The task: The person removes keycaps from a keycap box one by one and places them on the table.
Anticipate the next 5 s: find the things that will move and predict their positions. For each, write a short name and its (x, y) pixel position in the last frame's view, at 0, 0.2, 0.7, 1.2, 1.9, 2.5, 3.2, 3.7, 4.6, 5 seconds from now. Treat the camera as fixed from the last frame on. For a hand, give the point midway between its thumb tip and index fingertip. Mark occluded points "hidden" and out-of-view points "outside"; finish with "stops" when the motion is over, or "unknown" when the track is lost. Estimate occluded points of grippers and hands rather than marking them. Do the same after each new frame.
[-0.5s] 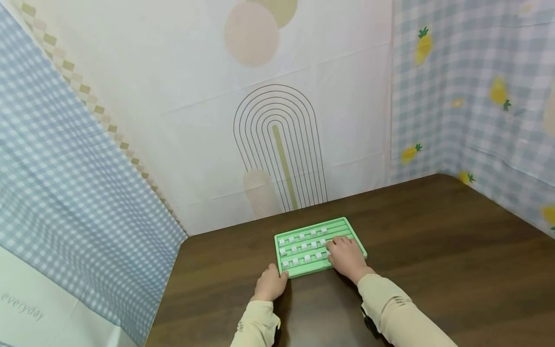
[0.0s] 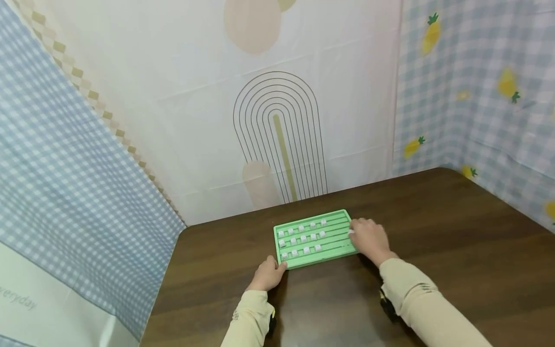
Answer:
white keycap: (351, 232) (372, 233) (375, 239) stops
white keycap: (317, 247) (317, 247) (317, 247) (317, 247) (316, 247) (363, 230) (386, 241) stops
right hand: (353, 231) (371, 233) (374, 235) (326, 241) (319, 245) (365, 230) (386, 240) (334, 237) (307, 249) (315, 244)

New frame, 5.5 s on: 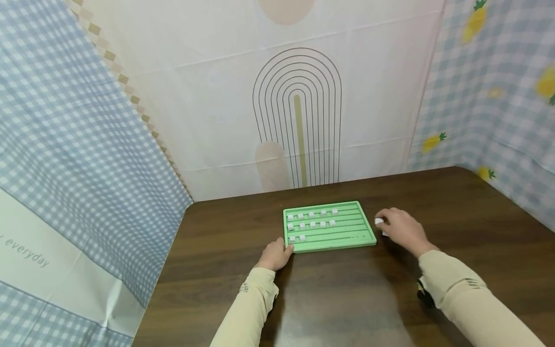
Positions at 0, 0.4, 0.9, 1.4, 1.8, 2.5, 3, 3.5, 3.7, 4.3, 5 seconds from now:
white keycap: (379, 222) (408, 231) (407, 234) stops
white keycap: (302, 237) (302, 237) (302, 237) (302, 237) (302, 237) (303, 238) (302, 238) (334, 220) (361, 215) (378, 229) (378, 230)
right hand: (377, 222) (407, 231) (403, 231) (343, 225) (309, 234) (303, 239) (303, 238) (332, 219) (359, 215) (378, 230) (323, 228)

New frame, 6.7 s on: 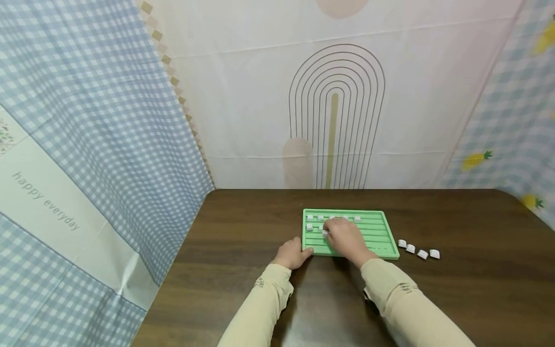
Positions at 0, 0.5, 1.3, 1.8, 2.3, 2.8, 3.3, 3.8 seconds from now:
white keycap: (325, 233) (391, 235) (435, 263) stops
white keycap: (353, 230) (353, 230) (353, 230) (353, 230) (352, 230) (352, 230) (377, 231) (405, 255)
right hand: (328, 232) (391, 235) (434, 262) (391, 234) (354, 228) (354, 230) (378, 232) (404, 255)

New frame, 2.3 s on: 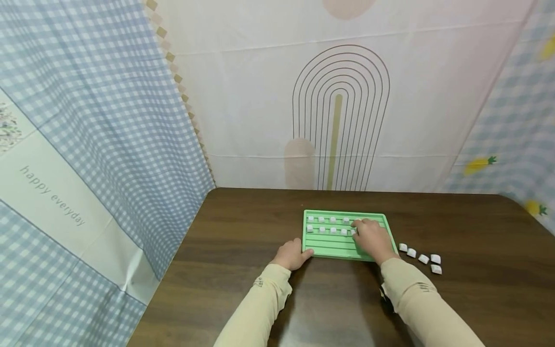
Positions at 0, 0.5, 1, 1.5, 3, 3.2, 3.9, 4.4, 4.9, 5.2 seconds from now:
white keycap: (353, 232) (353, 232) (378, 234) (405, 258) stops
white keycap: (343, 231) (343, 231) (343, 231) (343, 231) (344, 232) (343, 231) (401, 239) (417, 261) stops
right hand: (355, 231) (354, 232) (378, 235) (404, 259) (344, 232) (344, 232) (400, 239) (420, 261) (413, 257) (381, 240)

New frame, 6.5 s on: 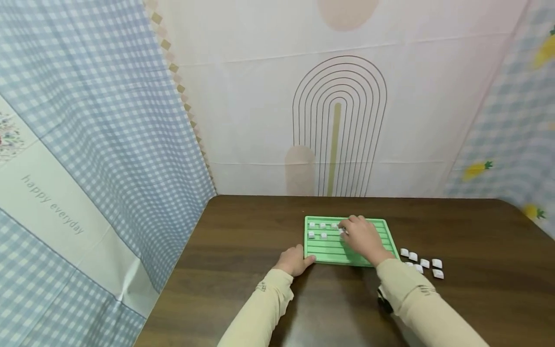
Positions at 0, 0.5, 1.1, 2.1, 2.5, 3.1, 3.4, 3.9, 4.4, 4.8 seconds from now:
white keycap: (342, 231) (417, 259) (426, 270) stops
white keycap: (323, 235) (323, 235) (323, 235) (322, 234) (323, 235) (371, 234) (408, 263) (408, 272) stops
right hand: (343, 232) (416, 257) (424, 266) (324, 233) (324, 234) (369, 235) (407, 263) (404, 268) (335, 234) (312, 232)

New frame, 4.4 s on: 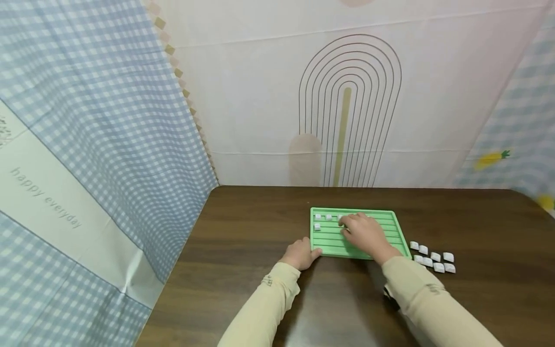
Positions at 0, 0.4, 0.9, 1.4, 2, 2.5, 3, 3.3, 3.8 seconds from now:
white keycap: (317, 227) (316, 227) (316, 228) (365, 228) (434, 274) (433, 274) hidden hidden hidden
right hand: (343, 228) (318, 225) (319, 226) (366, 228) (434, 273) (422, 254) (376, 219) (366, 220) (367, 220)

